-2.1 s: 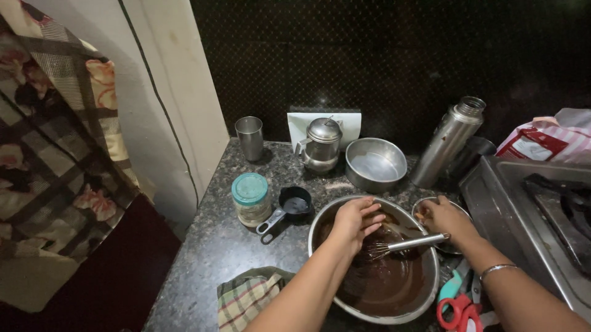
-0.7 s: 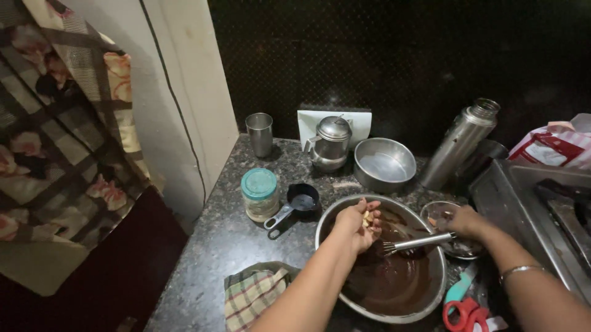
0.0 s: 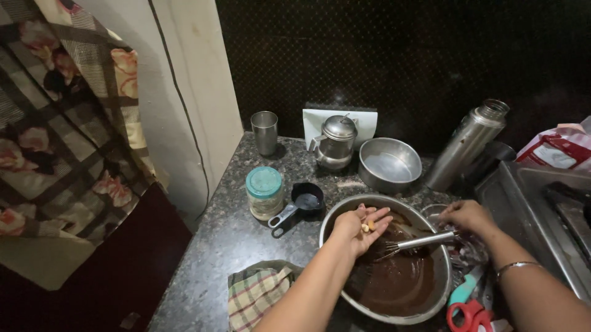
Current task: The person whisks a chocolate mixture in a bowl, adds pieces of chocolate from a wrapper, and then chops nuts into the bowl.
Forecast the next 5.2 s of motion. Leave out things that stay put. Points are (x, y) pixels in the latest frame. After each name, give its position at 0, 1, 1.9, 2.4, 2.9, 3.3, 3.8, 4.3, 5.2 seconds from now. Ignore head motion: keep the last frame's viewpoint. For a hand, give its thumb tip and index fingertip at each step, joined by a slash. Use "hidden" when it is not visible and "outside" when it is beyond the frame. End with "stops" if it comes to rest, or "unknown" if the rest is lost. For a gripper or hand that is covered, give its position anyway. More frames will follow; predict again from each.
knife with teal handle: (470, 280) (470, 280) (470, 280) (468, 289) (481, 289) (475, 261) (403, 242) (403, 255) (400, 263)
handful of nuts: (368, 226) (384, 233) hidden hidden (417, 254) (413, 245) (398, 246) hidden hidden
left hand: (361, 207)/(375, 208) (378, 212)/(393, 212) (428, 266)/(436, 259) (434, 271)/(443, 265) (415, 242)/(417, 255) (408, 233)/(417, 249) (396, 233)/(396, 251) (402, 244)/(399, 258) (398, 247)/(396, 246)
right hand: (443, 218)/(445, 219) (389, 211)/(383, 207) (452, 275)/(454, 266) (464, 285)/(482, 282) (474, 271)/(478, 269) (476, 245)/(469, 245) (405, 243)/(400, 225) (405, 245)/(392, 247) (400, 242)/(391, 247)

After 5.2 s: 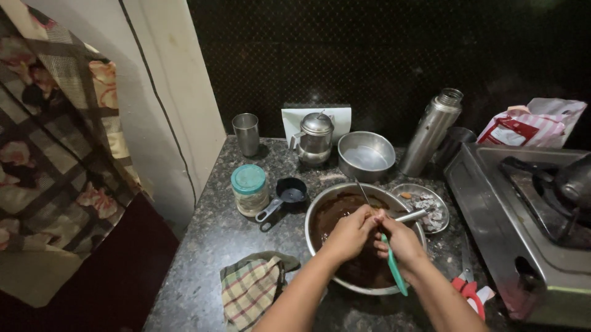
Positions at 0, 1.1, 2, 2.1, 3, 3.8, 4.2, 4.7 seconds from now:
knife with teal handle: (380, 231) (379, 226) (372, 216) (371, 213) (373, 224) (380, 229) (378, 223) (383, 222)
left hand: (379, 217)/(377, 218) (375, 208)/(371, 217) (372, 203)/(371, 220) (372, 203)/(372, 219) (371, 203)/(364, 210) (361, 218)/(360, 221) stops
right hand: (381, 215)/(373, 220) (377, 211)/(363, 205) (376, 210)/(364, 205) (376, 210)/(366, 198) (377, 209)/(365, 210) (371, 220)/(366, 215) (377, 229)/(376, 215) (377, 227)/(376, 214)

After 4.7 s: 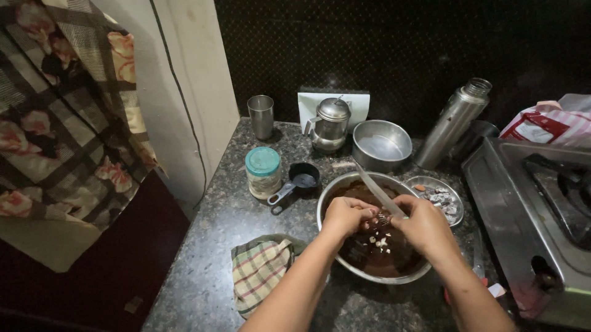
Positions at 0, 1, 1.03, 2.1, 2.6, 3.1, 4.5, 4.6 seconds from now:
knife with teal handle: (399, 216) (403, 215) (403, 215) (412, 220) (401, 229) (400, 225) (387, 210) (387, 210)
left hand: (373, 212)/(376, 211) (377, 209)/(378, 214) (378, 208)/(378, 215) (370, 215)/(380, 216) (377, 211)/(377, 211) (381, 200)/(369, 205) stops
right hand: (392, 220)/(392, 207) (386, 212)/(389, 209) (386, 212)/(389, 209) (395, 211)/(390, 202) (394, 213)/(389, 197) (382, 215)/(382, 199) (391, 202)/(387, 194) (391, 203)/(385, 198)

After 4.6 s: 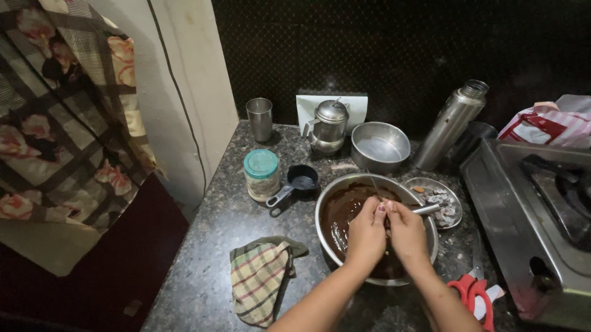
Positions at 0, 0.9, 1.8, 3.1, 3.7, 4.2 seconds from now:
knife with teal handle: (387, 212) (388, 215) (388, 214) (402, 223) stops
right hand: (391, 205)/(385, 200) (391, 203)/(387, 195) (388, 204)/(387, 193) (387, 207)/(389, 188) (386, 206)/(386, 196) (387, 207)/(386, 190)

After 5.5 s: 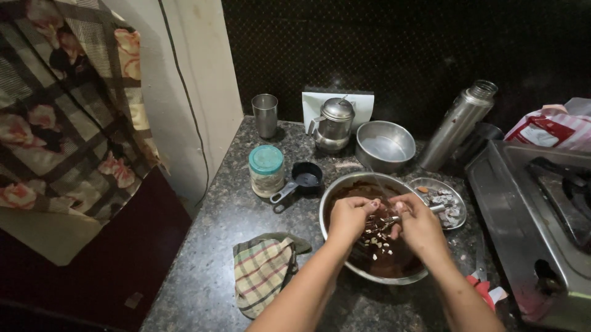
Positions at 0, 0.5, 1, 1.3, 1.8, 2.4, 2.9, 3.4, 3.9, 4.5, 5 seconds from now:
knife with teal handle: (395, 217) (399, 223) (394, 216) (401, 222) (399, 212) (398, 207) (393, 216) (392, 216) (411, 227) (421, 224) (422, 227)
left hand: (377, 203)/(377, 206) (379, 209)/(381, 211) (382, 209)/(381, 212) (386, 211)/(387, 217) (378, 207)/(382, 212) (380, 212)/(382, 223) (370, 208)/(368, 213) (379, 210)/(383, 218) (383, 214)/(388, 223) (387, 216)/(393, 221) (385, 216)/(394, 218)
right hand: (398, 204)/(390, 201) (394, 207)/(390, 205) (395, 204)/(394, 197) (396, 205)/(397, 204) (391, 204)/(396, 200) (388, 213)/(395, 205) (389, 216)/(390, 209) (389, 206)/(389, 196) (390, 213)/(389, 196) (396, 213)/(389, 200) (395, 213)/(392, 200)

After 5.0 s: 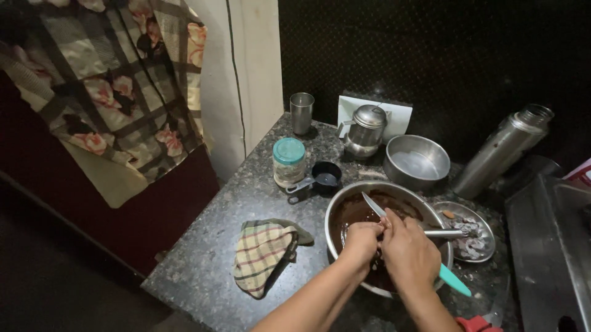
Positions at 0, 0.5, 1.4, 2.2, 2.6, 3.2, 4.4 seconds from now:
knife with teal handle: (412, 242) (408, 240) (395, 234) (404, 240) (408, 241) (411, 240) (409, 246)
right hand: (386, 222)/(389, 210) (390, 217)/(390, 212) (392, 228)/(392, 205) (383, 236)/(389, 202) (387, 236)/(388, 215) (386, 237)/(387, 213) (386, 238)/(392, 222)

